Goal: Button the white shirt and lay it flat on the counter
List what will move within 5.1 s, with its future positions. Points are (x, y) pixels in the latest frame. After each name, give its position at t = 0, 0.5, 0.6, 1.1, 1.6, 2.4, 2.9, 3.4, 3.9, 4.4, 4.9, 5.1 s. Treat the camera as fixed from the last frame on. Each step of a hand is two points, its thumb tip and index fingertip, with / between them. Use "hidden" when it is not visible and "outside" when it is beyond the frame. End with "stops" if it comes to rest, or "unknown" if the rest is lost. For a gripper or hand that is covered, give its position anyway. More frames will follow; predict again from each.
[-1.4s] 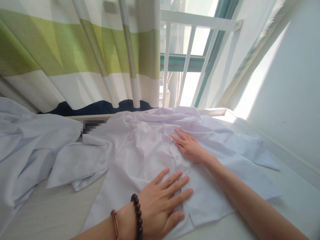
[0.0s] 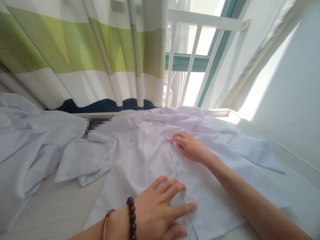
left hand: (186, 229)/(195, 205) (174, 201)/(183, 181) (176, 208)/(183, 182) (166, 158)/(167, 163) (167, 157)/(169, 153) (164, 160)/(171, 152) (163, 158)/(175, 149) (165, 159)/(173, 151) (161, 166)/(167, 152) (132, 177)/(138, 177) (129, 166)/(140, 159) (131, 168)/(141, 160)
right hand: (178, 143)/(170, 142) (175, 145)/(168, 138) (175, 145)/(169, 138) (178, 146)/(176, 146) (175, 164)/(183, 165) (180, 169)/(185, 172) (176, 166)/(186, 174) (180, 171)/(180, 168) (175, 161)/(179, 158) (172, 163)/(174, 163) outside/(131, 237) outside

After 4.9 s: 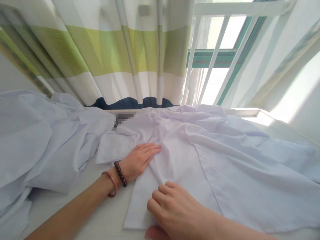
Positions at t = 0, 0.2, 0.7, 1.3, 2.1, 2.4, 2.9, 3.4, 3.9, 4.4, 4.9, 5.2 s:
white button-up shirt: (200, 159) (200, 159) (195, 161) (194, 161) (196, 162) (194, 159) (192, 159) (183, 156) (183, 153) (183, 152) (187, 156) (191, 156)
left hand: (152, 156)/(162, 152) (154, 158)/(162, 153) (149, 163)/(156, 155) (130, 237)/(138, 232) (177, 158)/(178, 145) (171, 164)/(171, 147) (207, 163)/(203, 148) (203, 165)/(204, 154) (264, 228)/(261, 224) (275, 221)/(275, 194) (210, 157)/(212, 143) (197, 169)/(198, 149)
right hand: (146, 237)/(156, 217) (148, 229)/(156, 228) (154, 217)/(163, 220) (184, 136)/(180, 136) (194, 134)/(191, 126) (192, 139)/(190, 130) (214, 144)/(210, 135) (242, 142)/(233, 140) (234, 136)/(235, 140) (240, 138)/(236, 137) (234, 142)/(231, 134) (220, 162)/(213, 145)

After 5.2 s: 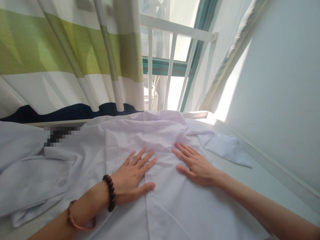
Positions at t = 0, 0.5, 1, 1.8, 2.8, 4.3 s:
white button-up shirt: (150, 169) (149, 169) (150, 167) (152, 162) stops
left hand: (154, 184)/(158, 160) (143, 159)/(142, 145) (141, 149)/(137, 137) (144, 135)/(143, 125) (143, 134)/(138, 121) (141, 129)/(141, 118)
right hand: (178, 169)/(172, 152) (160, 149)/(159, 137) (154, 135)/(155, 131) (149, 124)/(151, 117) (148, 129)/(148, 119) (149, 126)/(148, 115)

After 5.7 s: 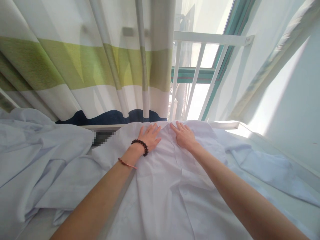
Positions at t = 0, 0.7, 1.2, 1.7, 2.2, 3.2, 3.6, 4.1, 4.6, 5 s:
white button-up shirt: (179, 173) (180, 175) (181, 180) (181, 179) (175, 190) (176, 185) (175, 184) (174, 186) (172, 188) (172, 190)
left hand: (160, 138)/(160, 128) (161, 154)/(158, 142) (120, 180)/(125, 166) unknown
right hand: (178, 134)/(171, 124) (179, 142)/(182, 134) (181, 143)/(182, 136) (181, 146)/(182, 139) (153, 169)/(149, 158) (153, 159)/(160, 162) (148, 169)/(156, 169) (155, 158)/(156, 163) (177, 138)/(172, 142) (205, 122)/(194, 120)

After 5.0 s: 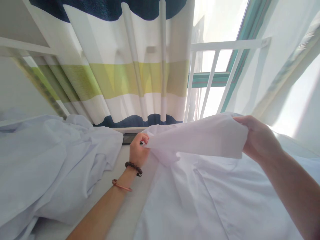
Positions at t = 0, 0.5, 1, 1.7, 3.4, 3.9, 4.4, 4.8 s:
white button-up shirt: (201, 179) (202, 179) (202, 176) (202, 175) (202, 172) stops
left hand: (150, 141)/(146, 144) (144, 132)/(139, 128) (173, 165)/(172, 158) (155, 156)/(157, 156) (165, 141)/(163, 139) (145, 122)/(157, 132) (162, 135)/(159, 130) (168, 148)/(164, 141)
right hand: (229, 119)/(217, 118) (250, 113)/(246, 112) unknown

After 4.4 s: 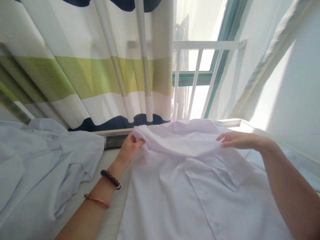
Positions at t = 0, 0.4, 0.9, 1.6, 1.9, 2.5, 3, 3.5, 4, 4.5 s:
white button-up shirt: (188, 172) (188, 172) (187, 173) (188, 172) (186, 170) (184, 171) (185, 172) (186, 171) (190, 172) (201, 168)
left hand: (147, 138)/(145, 132) (154, 151)/(150, 144) (151, 148)/(144, 142) (141, 160)/(137, 153) (129, 151)/(127, 148) (127, 147)/(124, 146) (126, 149)/(128, 148) (129, 154)/(128, 149) (143, 161)/(142, 154) (163, 150)/(165, 149)
right hand: (219, 146)/(217, 145) (202, 136)/(206, 141) (213, 138)/(210, 140) (142, 134)/(144, 133) (145, 136)/(146, 136) (151, 112)/(149, 114) (152, 136)/(153, 123) (151, 142)/(153, 140) (160, 136)/(161, 137) (180, 131)/(180, 132)

